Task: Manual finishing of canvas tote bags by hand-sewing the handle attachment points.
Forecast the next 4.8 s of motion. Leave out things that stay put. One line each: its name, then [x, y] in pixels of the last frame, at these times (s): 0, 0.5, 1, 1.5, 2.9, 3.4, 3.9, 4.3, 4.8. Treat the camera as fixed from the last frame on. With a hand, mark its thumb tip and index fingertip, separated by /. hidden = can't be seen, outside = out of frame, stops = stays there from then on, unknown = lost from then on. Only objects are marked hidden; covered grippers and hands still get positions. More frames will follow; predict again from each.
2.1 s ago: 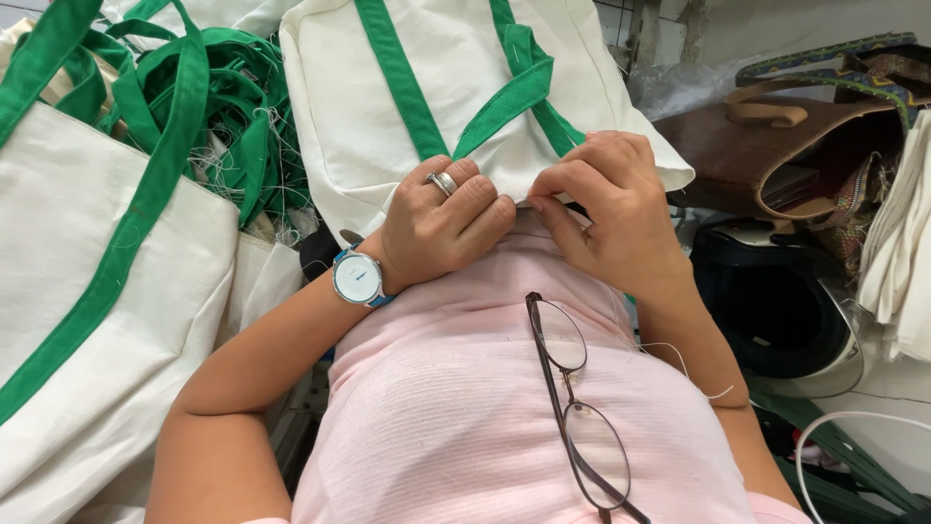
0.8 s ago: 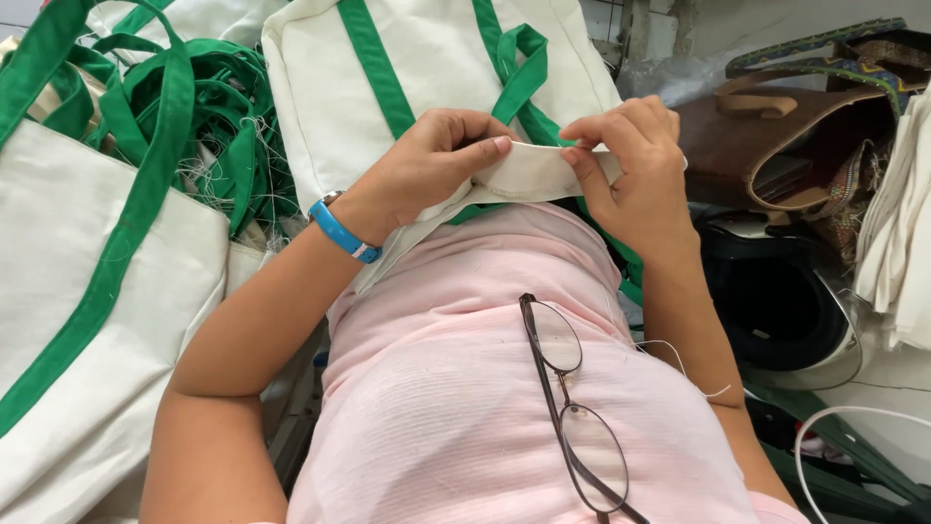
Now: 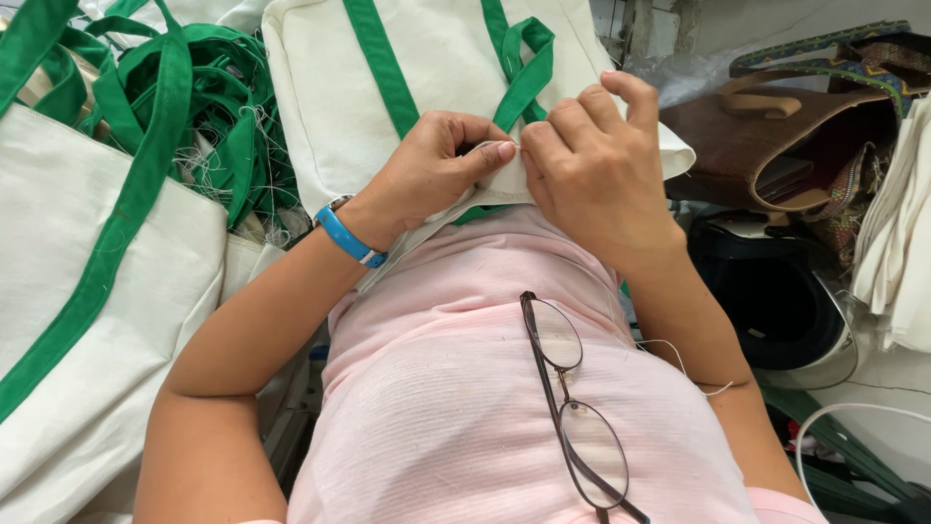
cream canvas tote bag with green handles: [447, 90] [449, 87] [448, 86] [448, 84] [472, 76] [467, 81] stops
left hand: [513, 145]/[511, 170] [502, 128]/[511, 153] [508, 139]/[521, 152] [506, 133]/[519, 148] [543, 183]/[529, 208] [542, 189]/[516, 217] [533, 176]/[522, 200] [546, 188]/[529, 197] [546, 142]/[547, 152]
right hand: [529, 129]/[542, 148] [543, 145]/[543, 137] [532, 127]/[537, 139] [576, 139]/[579, 127] [574, 175]/[578, 165] [568, 153]/[570, 186] [613, 162]/[612, 159] [589, 163]/[589, 168] [628, 166]/[626, 156]

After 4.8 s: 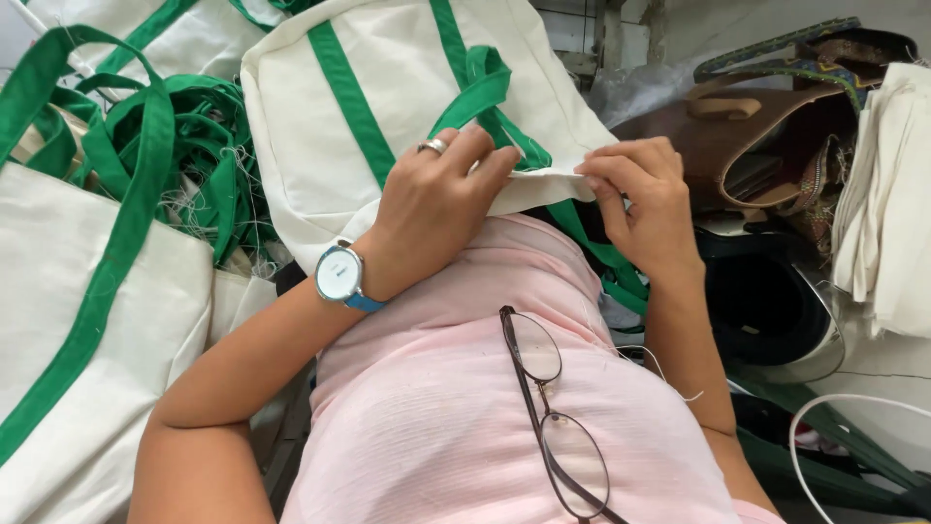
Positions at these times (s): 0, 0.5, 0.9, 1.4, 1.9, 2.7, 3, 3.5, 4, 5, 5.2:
cream canvas tote bag with green handles: [422, 114] [420, 103] [414, 107] [411, 111] [411, 109] [415, 110] [417, 109] [416, 110] [415, 107] [410, 99] [414, 98]
left hand: [497, 160]/[502, 169] [517, 163]/[523, 155] [500, 132]/[512, 149] [502, 141]/[511, 162] [498, 140]/[507, 160] [499, 135]/[508, 156] [500, 136]/[508, 156] [501, 137]/[504, 163] [500, 136]/[505, 162] [486, 126]/[485, 147] [479, 108]/[482, 121]
right hand: [584, 176]/[581, 167] [569, 147]/[564, 157] [549, 138]/[547, 124] [513, 132]/[527, 143] [563, 135]/[562, 123] [550, 128]/[547, 128] [534, 137]/[530, 140] [530, 145]/[520, 154] [523, 143]/[532, 143] [612, 139]/[605, 115] [582, 116]/[587, 101]

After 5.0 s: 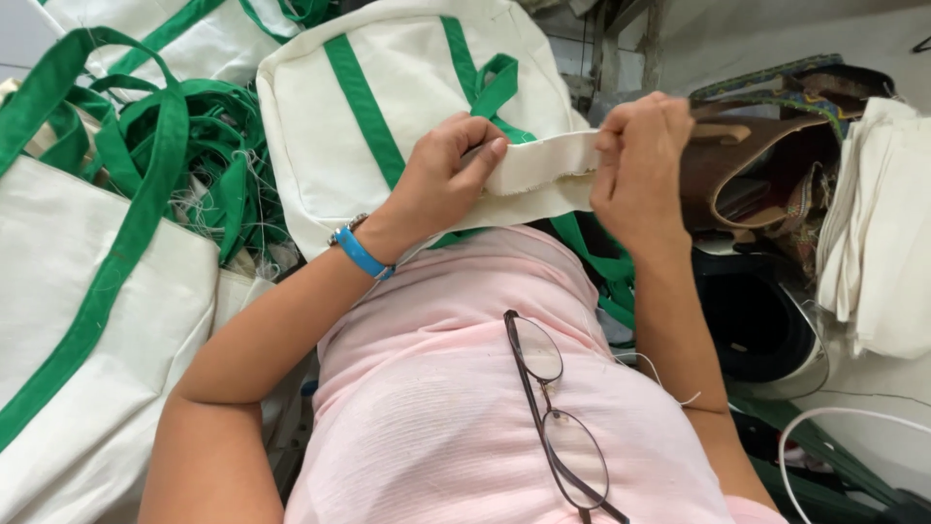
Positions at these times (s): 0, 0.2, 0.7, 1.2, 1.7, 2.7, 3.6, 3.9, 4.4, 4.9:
cream canvas tote bag with green handles: [429, 119] [435, 119] [546, 18] [480, 58] [448, 97] [440, 115] [441, 119] [440, 118] [434, 119] [432, 120]
left hand: [500, 147]/[498, 166] [497, 130]/[499, 143] outside [422, 104]/[455, 114] [425, 174]/[429, 179] [451, 191]/[447, 209] [453, 196]/[448, 220] stops
right hand: [617, 164]/[611, 141] [590, 141]/[595, 128] outside [643, 45]/[640, 57] [470, 198]/[466, 169] [481, 186]/[475, 194] [478, 197]/[485, 198] [522, 180]/[523, 177] [478, 199]/[481, 198] [487, 190]/[492, 195]

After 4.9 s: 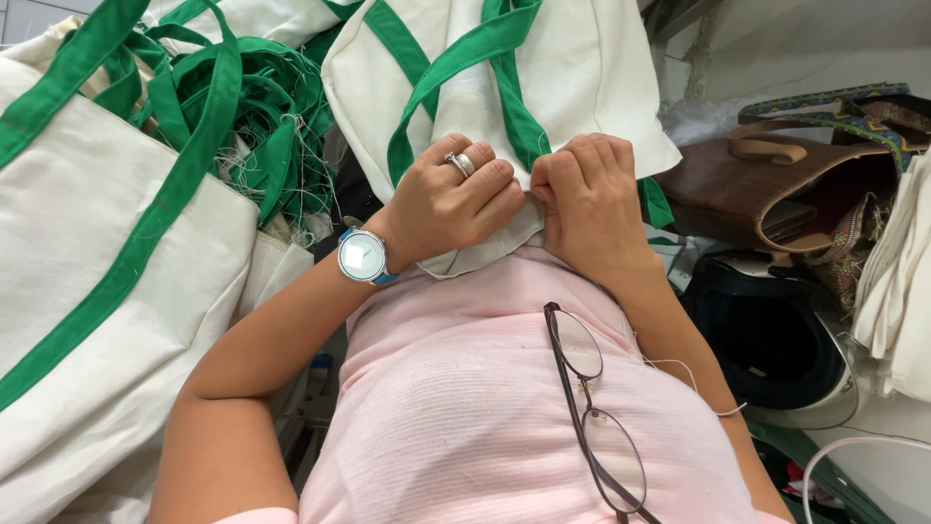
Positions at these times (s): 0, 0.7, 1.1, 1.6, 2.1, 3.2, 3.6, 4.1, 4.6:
left hand: [512, 177]/[497, 198] [519, 182]/[501, 201] [514, 183]/[498, 199] [523, 197]/[507, 203] [514, 200]/[501, 200] [506, 187]/[494, 198] [501, 184]/[493, 194] [519, 187]/[522, 161] [504, 188]/[508, 169]
right hand: [541, 172]/[544, 178] [530, 187]/[540, 187] [596, 166]/[590, 163] [541, 182]/[545, 180] [571, 172]/[576, 168] [512, 183]/[508, 174] [571, 152]/[562, 154] [598, 167]/[583, 184] [533, 183]/[526, 173]

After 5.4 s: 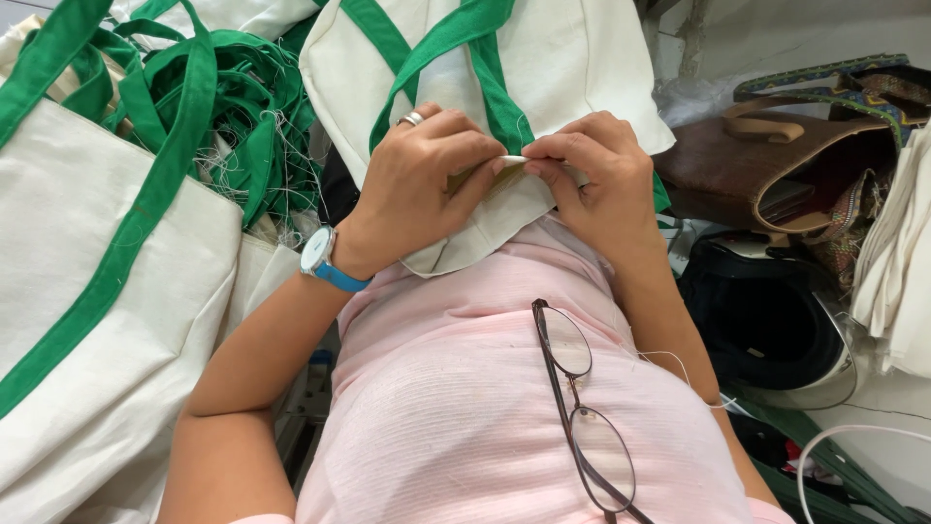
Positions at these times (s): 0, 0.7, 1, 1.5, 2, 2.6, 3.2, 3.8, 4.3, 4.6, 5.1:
left hand: [502, 160]/[506, 158] [483, 128]/[495, 145] [483, 123]/[483, 145] [503, 156]/[491, 147] [499, 141]/[494, 151] [503, 143]/[497, 150] [511, 156]/[509, 159] stops
right hand: [530, 154]/[528, 151] [536, 151]/[537, 130] [544, 138]/[542, 146] [546, 155]/[548, 153] [538, 151]/[546, 139] [519, 144]/[529, 147] [534, 164]/[537, 160] [537, 155]/[541, 158] [532, 153]/[540, 160] [541, 165]/[540, 168] [527, 166]/[540, 162]

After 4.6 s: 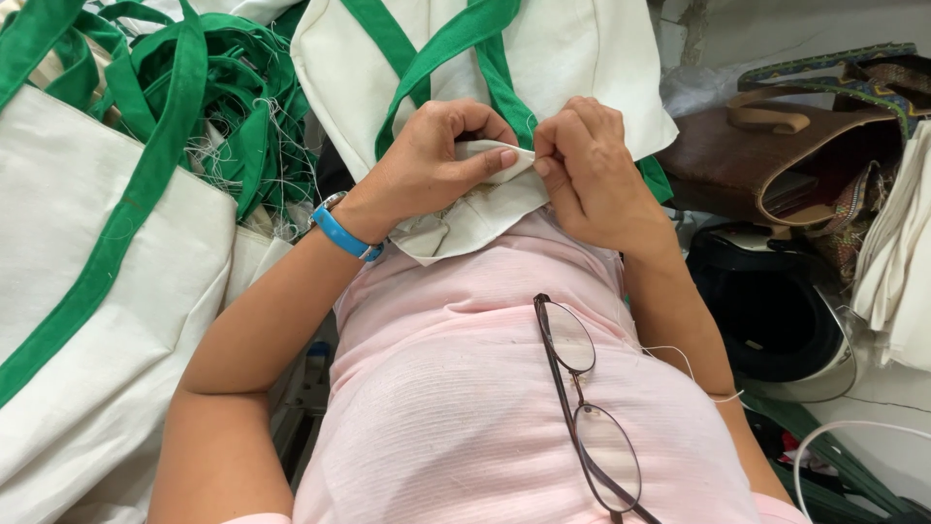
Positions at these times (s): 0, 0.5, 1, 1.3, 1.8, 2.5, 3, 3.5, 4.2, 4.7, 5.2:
left hand: [518, 150]/[514, 155] [519, 149]/[514, 151] [517, 161]/[516, 156] [525, 161]/[519, 159] [530, 154]/[521, 172] [527, 155]/[523, 162] [538, 149]/[533, 126] [521, 133]/[527, 138] [520, 137]/[498, 177] [509, 136]/[508, 165] [498, 134]/[499, 172]
right hand: [546, 158]/[545, 160] [532, 158]/[546, 154] [540, 165]/[546, 163] [544, 174]/[553, 167] [552, 171]/[561, 168] [575, 152]/[585, 147] [577, 126]/[573, 139] [561, 135]/[556, 128] [569, 152]/[567, 154] [552, 146]/[559, 160] [599, 143]/[595, 138]

